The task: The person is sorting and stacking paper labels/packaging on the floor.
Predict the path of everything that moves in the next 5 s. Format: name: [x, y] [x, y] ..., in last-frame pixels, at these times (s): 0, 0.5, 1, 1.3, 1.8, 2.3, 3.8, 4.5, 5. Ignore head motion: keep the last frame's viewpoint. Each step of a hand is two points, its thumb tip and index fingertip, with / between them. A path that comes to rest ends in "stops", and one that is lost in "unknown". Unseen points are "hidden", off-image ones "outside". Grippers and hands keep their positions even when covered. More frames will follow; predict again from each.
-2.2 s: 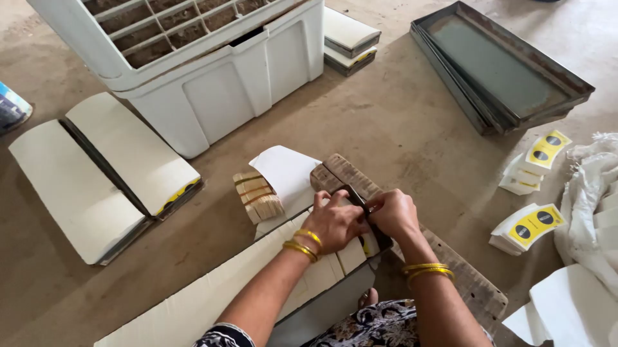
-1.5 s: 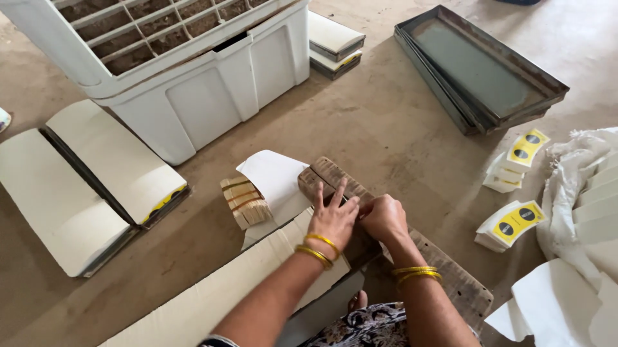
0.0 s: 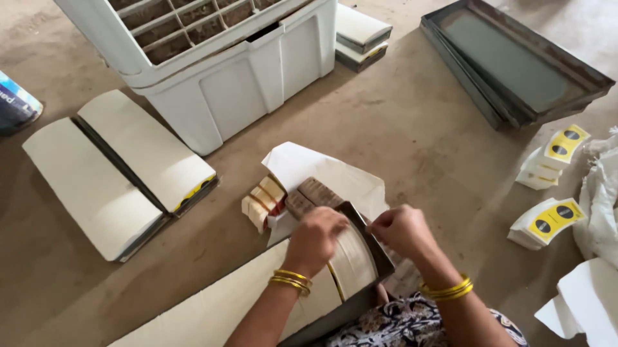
long row of cream paper blanks in a metal tray: [237, 304] [212, 324] [211, 319] [207, 314] [208, 315] [212, 312] [211, 320] stops
small bundle of yellow labels: [352, 255] [340, 252] [339, 244] [337, 242] [339, 242] [331, 238] hidden hidden hidden
left hand: [342, 219]/[342, 218] [343, 271]/[336, 259] [335, 258]/[333, 251] [334, 255]/[330, 250] [333, 256]/[330, 250] [327, 255]/[326, 250] [276, 244]/[279, 243] [295, 233]/[295, 231] [323, 245]/[313, 212]
right hand: [373, 222]/[373, 220] [361, 261]/[358, 254] [349, 237]/[348, 218] [344, 227]/[343, 213] [349, 257]/[364, 229] [343, 275]/[365, 248] [341, 284]/[322, 236] [341, 283]/[320, 238] [341, 279]/[321, 253]

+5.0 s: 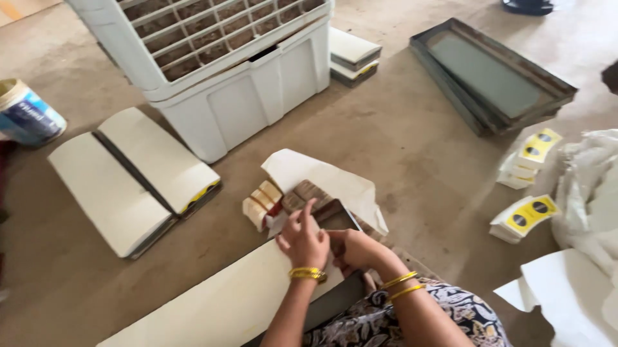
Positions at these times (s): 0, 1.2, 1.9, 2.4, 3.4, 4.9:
long row of cream paper blanks in a metal tray: [222, 307] [278, 257] [195, 327] stops
thick stack of yellow labels: [525, 216] [523, 211] [445, 287] outside outside outside
left hand: [324, 233]/[315, 203] [330, 223]/[320, 196] [447, 317]/[413, 266] outside/[406, 340] outside/[352, 309] outside/[449, 316]
right hand: [339, 262]/[322, 240] [533, 226]/[519, 198] [462, 293]/[450, 257] outside/[486, 338] outside/[456, 337] outside/[482, 344]

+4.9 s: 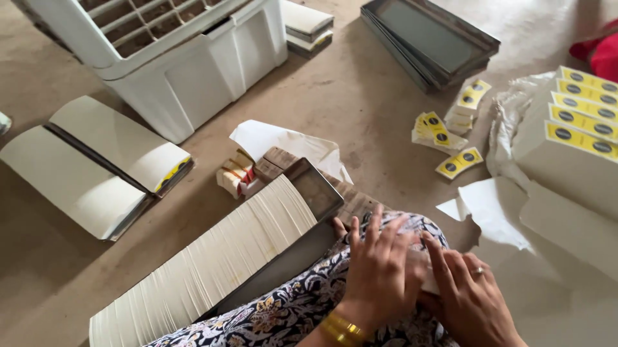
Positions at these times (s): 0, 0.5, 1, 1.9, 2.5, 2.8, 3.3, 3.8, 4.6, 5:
long row of cream paper blanks in a metal tray: [208, 265] [208, 265] [208, 265] [211, 235] [214, 246] [210, 248] [215, 247] [226, 238] [260, 203] [259, 207]
thick stack of yellow labels: [423, 270] [351, 210] [305, 179] [304, 185] [307, 184] [305, 186] [306, 188] [308, 186] hidden hidden
left hand: [418, 251]/[406, 225] [335, 208]/[346, 188] [290, 179]/[311, 163] [276, 170]/[282, 163] [301, 193]/[284, 164] [286, 166]/[287, 160] [282, 165]/[287, 163] [304, 172]/[277, 144] [309, 165]/[291, 143] [309, 165]/[294, 147]
right hand: [421, 301]/[432, 241] [354, 230]/[369, 206] [307, 196]/[325, 181] [313, 186]/[311, 176] [316, 191]/[310, 173] [317, 194]/[310, 178] [324, 207]/[309, 175] [322, 193]/[315, 175] [433, 138]/[452, 126] [440, 140]/[458, 134]

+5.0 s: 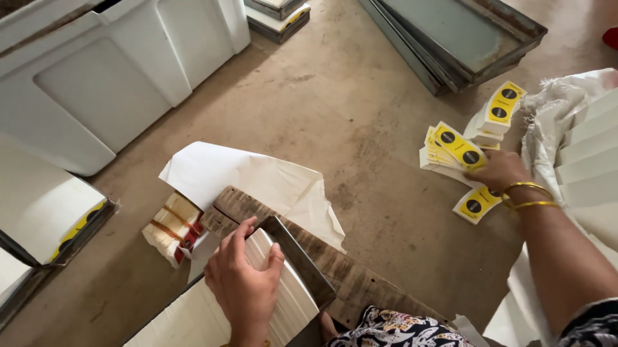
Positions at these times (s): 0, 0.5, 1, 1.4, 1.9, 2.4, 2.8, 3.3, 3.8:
long row of cream paper blanks in a metal tray: [198, 316] [196, 320] [192, 322] [191, 332] outside stops
loose bundle of yellow labels: [457, 151] [450, 167] [447, 170] [442, 190] outside outside outside outside outside
left hand: [277, 249]/[252, 221] [275, 251]/[254, 224] [273, 248]/[255, 226] [272, 263]/[251, 239] outside outside outside outside outside
right hand: [461, 174]/[483, 164] [458, 178]/[466, 153] [453, 183]/[466, 157] [452, 220]/[465, 186] outside outside outside outside outside

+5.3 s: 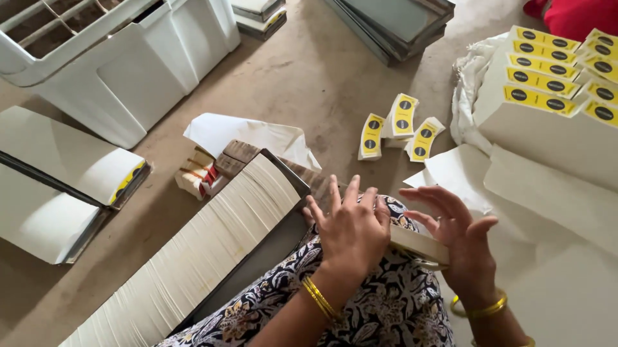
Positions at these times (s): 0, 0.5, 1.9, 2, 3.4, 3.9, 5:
long row of cream paper blanks in a metal tray: [193, 255] [193, 255] [193, 255] [193, 255] [196, 260] [188, 268] [182, 271]
loose bundle of yellow labels: [415, 244] [382, 232] [416, 238] [404, 235] [278, 158] [287, 164] [278, 162]
left hand: [379, 202]/[372, 190] [304, 180]/[307, 164] [394, 200]/[385, 188] [391, 200]/[384, 188] [278, 164]/[222, 139] stops
right hand: [498, 216]/[425, 187] [399, 246]/[399, 220] [476, 201]/[432, 182] [426, 227]/[419, 200] [288, 158]/[291, 157] [293, 161]/[300, 153] [283, 170]/[288, 159]

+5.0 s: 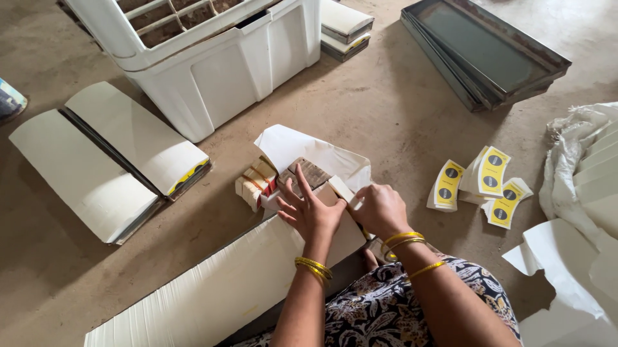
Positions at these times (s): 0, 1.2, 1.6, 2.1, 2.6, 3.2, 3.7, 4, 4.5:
long row of cream paper blanks in a metal tray: [222, 287] [252, 270] [240, 270] [260, 264] [277, 252] [301, 243] [289, 244] [320, 301] [320, 301]
loose bundle of yellow labels: [348, 199] [358, 206] [356, 203] [356, 206] [353, 210] hidden hidden hidden hidden
thin bundle of yellow labels: [492, 171] [492, 171] [492, 171] [492, 171] [492, 171] [492, 163] [520, 155] [489, 223] [474, 318]
left hand: [346, 202]/[294, 164] [337, 180]/[333, 179] [343, 185]/[318, 150] [336, 172]/[337, 172] [345, 190]/[313, 157] [352, 193]/[325, 160] [363, 191]/[340, 167] [489, 284]/[458, 231] [436, 301]/[454, 293]
right hand: [352, 209]/[358, 198] [362, 196]/[359, 193] [360, 193]/[360, 190] [363, 206]/[361, 200] [369, 201]/[371, 197] [467, 173]/[499, 171] [507, 159]/[503, 162] [473, 239]/[463, 230] [463, 331]/[502, 294]

